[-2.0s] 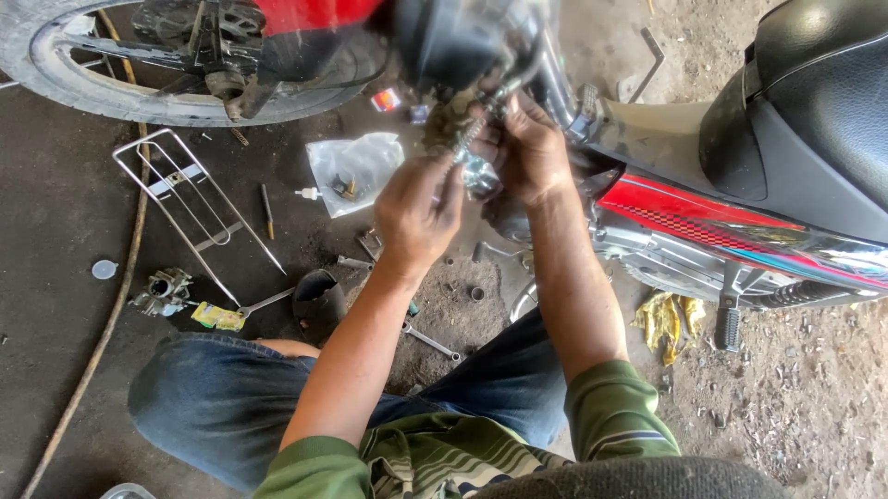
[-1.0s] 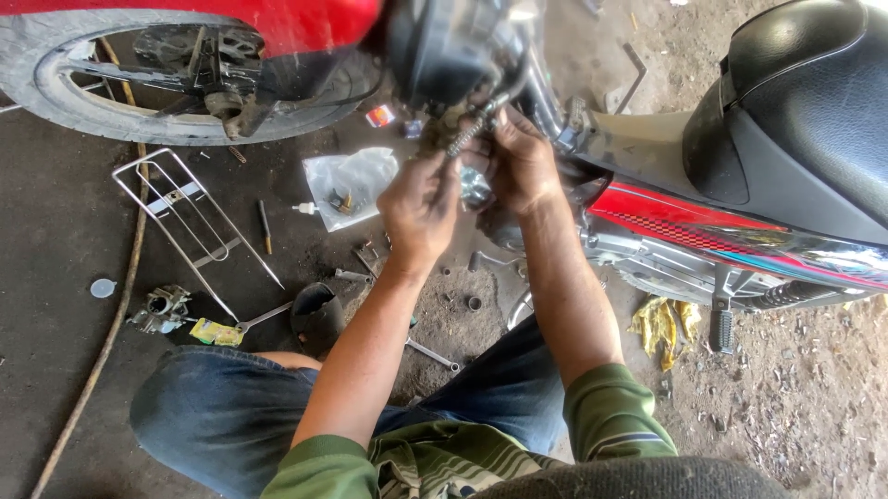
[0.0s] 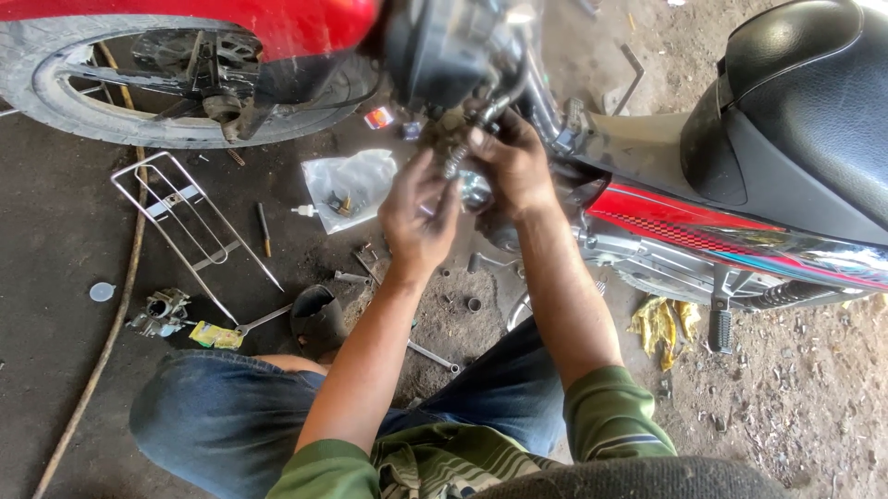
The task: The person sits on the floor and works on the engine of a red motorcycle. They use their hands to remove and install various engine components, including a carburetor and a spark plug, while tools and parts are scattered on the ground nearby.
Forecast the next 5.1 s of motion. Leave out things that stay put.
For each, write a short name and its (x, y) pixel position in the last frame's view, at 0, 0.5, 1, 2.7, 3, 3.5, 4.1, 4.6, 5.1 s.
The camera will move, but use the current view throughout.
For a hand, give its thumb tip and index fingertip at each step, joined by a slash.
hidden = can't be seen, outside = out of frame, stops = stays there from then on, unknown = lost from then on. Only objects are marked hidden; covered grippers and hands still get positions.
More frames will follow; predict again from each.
brass throttle slide with needle: (344, 205) (344, 205) (344, 205) (344, 205) (342, 206) (338, 207) (335, 208) (417, 139) (442, 134)
left hand: (458, 178)/(440, 151) (449, 173)/(449, 162) (452, 161)/(455, 152) (458, 107)/(460, 100) (412, 157)/(419, 173) (339, 210)/(340, 209) (323, 188)/(307, 186) (397, 131)/(403, 119) (427, 127)/(437, 112)
right hand: (465, 127)/(466, 104) (472, 117)/(467, 104) (474, 115)/(468, 110) (478, 136)/(480, 110) (493, 141)/(499, 130) (508, 159)/(514, 157) (507, 149)/(507, 149) (491, 143)/(493, 156) (475, 146)/(479, 147)

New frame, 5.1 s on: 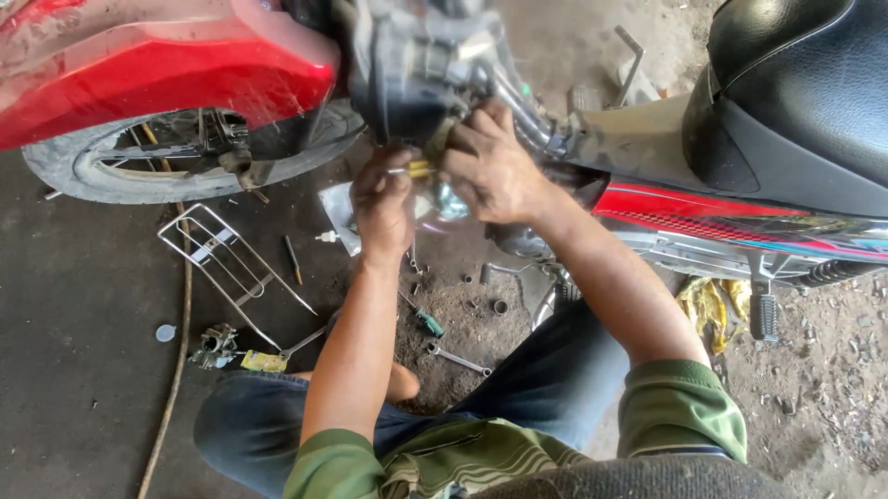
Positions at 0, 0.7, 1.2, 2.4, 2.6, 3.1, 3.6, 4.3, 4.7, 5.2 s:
brass throttle slide with needle: (419, 168) (415, 166) (408, 172) (425, 217) (442, 212) hidden hidden (452, 173) hidden hidden
throttle cable with spring and cap: (447, 164) hidden hidden (459, 150) (464, 157) (472, 145) stops
left hand: (398, 169)/(407, 153) (400, 172)/(393, 142) (385, 173)/(365, 144) (443, 210)/(433, 206) (459, 197)/(459, 201) (449, 205)/(448, 195) (445, 171)/(439, 162) (451, 168)/(451, 161) (456, 171)/(456, 170) (474, 177)/(458, 172)
right hand: (443, 183)/(453, 179) (434, 183)/(445, 178) (424, 190)/(440, 173) (484, 213)/(495, 211) (443, 221)/(492, 194) (420, 213)/(469, 174) (421, 207)/(447, 189) (428, 210)/(456, 185) (433, 213)/(455, 193) (428, 214)/(452, 195)

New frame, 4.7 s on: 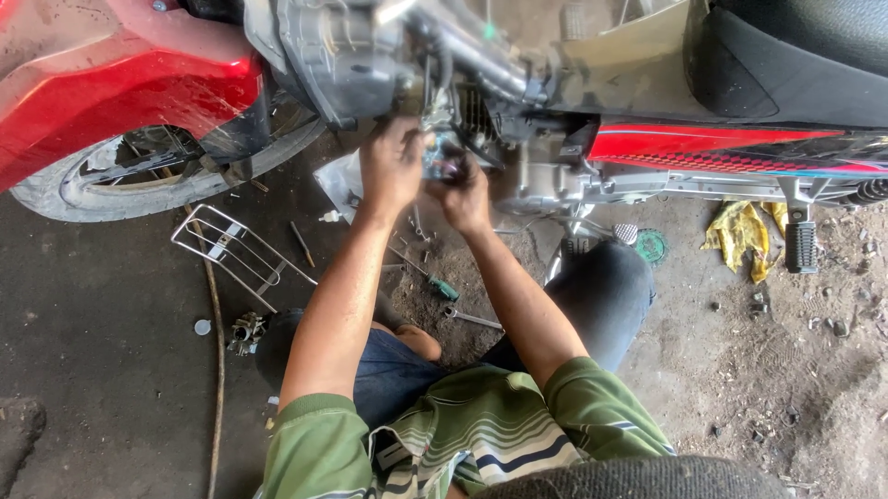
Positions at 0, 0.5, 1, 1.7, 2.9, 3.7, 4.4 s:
silver carburetor with pink hose: (440, 155) (452, 162) (461, 165) (470, 158) (391, 164) (320, 155) (275, 158)
left hand: (431, 135)/(431, 134) (454, 137)/(436, 134) (457, 146)/(442, 141) (446, 139)/(435, 132) (398, 154)/(417, 162) (418, 145)/(420, 159) (416, 146)/(428, 159)
right hand: (420, 181)/(440, 156) (417, 183)/(439, 157) (415, 181)/(437, 153) (414, 177)/(434, 155) (430, 165)/(441, 154) (432, 116)/(452, 111) (433, 130)/(456, 135)

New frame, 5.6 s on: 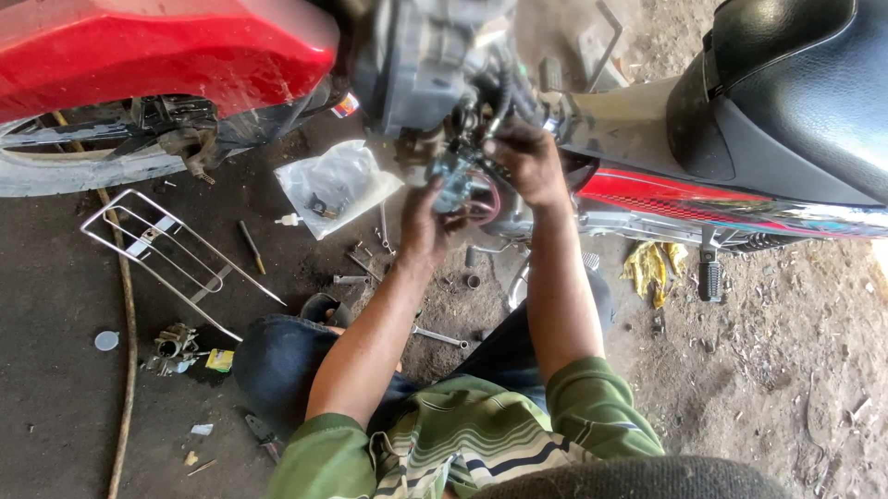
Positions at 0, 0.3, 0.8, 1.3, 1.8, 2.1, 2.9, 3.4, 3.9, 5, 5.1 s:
left hand: (443, 165)/(442, 179) (445, 167)/(445, 179) (442, 168)/(435, 180) (450, 158)/(438, 176) (450, 169)/(446, 184) (458, 160)/(456, 174) (450, 152)/(458, 166) (452, 139)/(464, 159) (454, 149)/(459, 169) (443, 143)/(452, 171) (441, 140)/(452, 168)
right hand: (475, 145)/(481, 147) (473, 147)/(480, 157) (459, 150)/(482, 143) (471, 150)/(467, 134) (467, 153)/(469, 150) (469, 159)/(480, 159) (479, 131)/(478, 146) (476, 139)/(479, 143) (473, 140)/(480, 146) (464, 145)/(463, 137) (465, 145)/(464, 139)

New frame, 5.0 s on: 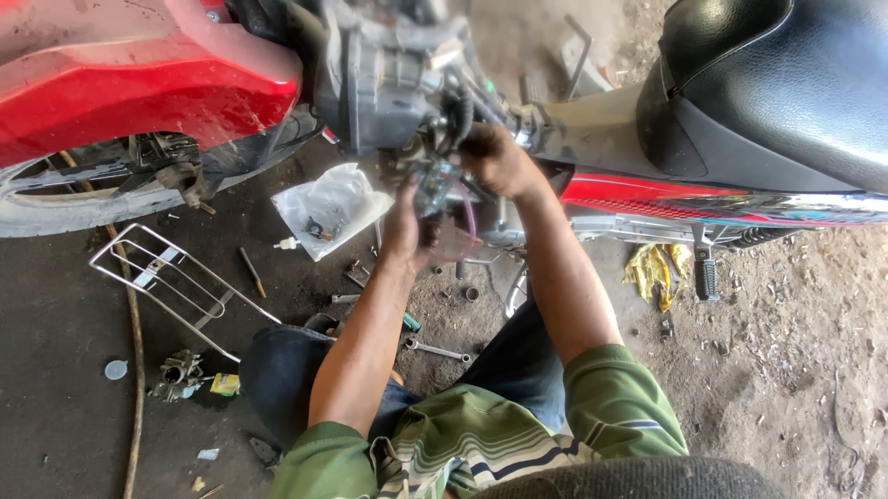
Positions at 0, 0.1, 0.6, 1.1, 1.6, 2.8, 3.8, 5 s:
silver carburetor with pink hose: (434, 190) (434, 190) (431, 187) (435, 188) (435, 187) (434, 194) (436, 182) (437, 154)
left hand: (416, 159)/(431, 185) (414, 157)/(431, 183) (406, 164)/(426, 190) (408, 169)/(428, 196) (413, 172)/(427, 199) (424, 189)/(393, 179) (434, 140)/(427, 131) (458, 118)/(462, 104)
right hand: (435, 159)/(434, 152) (436, 160)/(435, 154) (439, 156)/(436, 153) (434, 152)/(434, 149) (437, 143)/(431, 135) (455, 139)/(442, 134) (451, 146)/(460, 133) (434, 165)/(436, 133)

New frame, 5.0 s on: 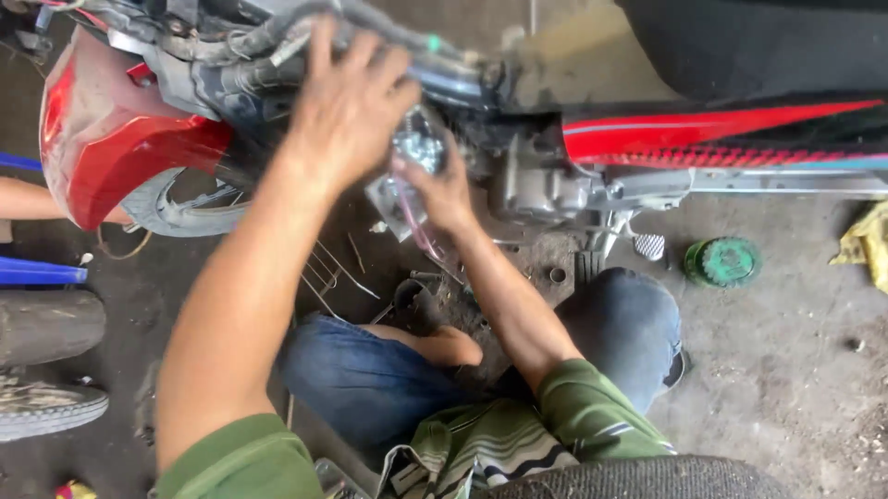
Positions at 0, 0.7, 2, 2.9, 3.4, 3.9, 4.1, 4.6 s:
silver carburetor with pink hose: (416, 147) (408, 144) (404, 149) (398, 148) (404, 146) (410, 146) (413, 144) (418, 160)
left hand: (405, 109)/(408, 91) (370, 126)/(374, 128) (382, 131)/(374, 134) (379, 127)/(378, 133) (378, 126)/(377, 129) (387, 141)/(375, 133) (384, 138)/(391, 113) (372, 122)/(379, 116)
right hand: (394, 164)/(428, 120) (389, 163)/(403, 123) (381, 165)/(391, 128) (377, 150)/(390, 123) (375, 149)/(391, 123) (378, 142)/(390, 121) (383, 144)/(390, 126) (392, 140)/(396, 124)

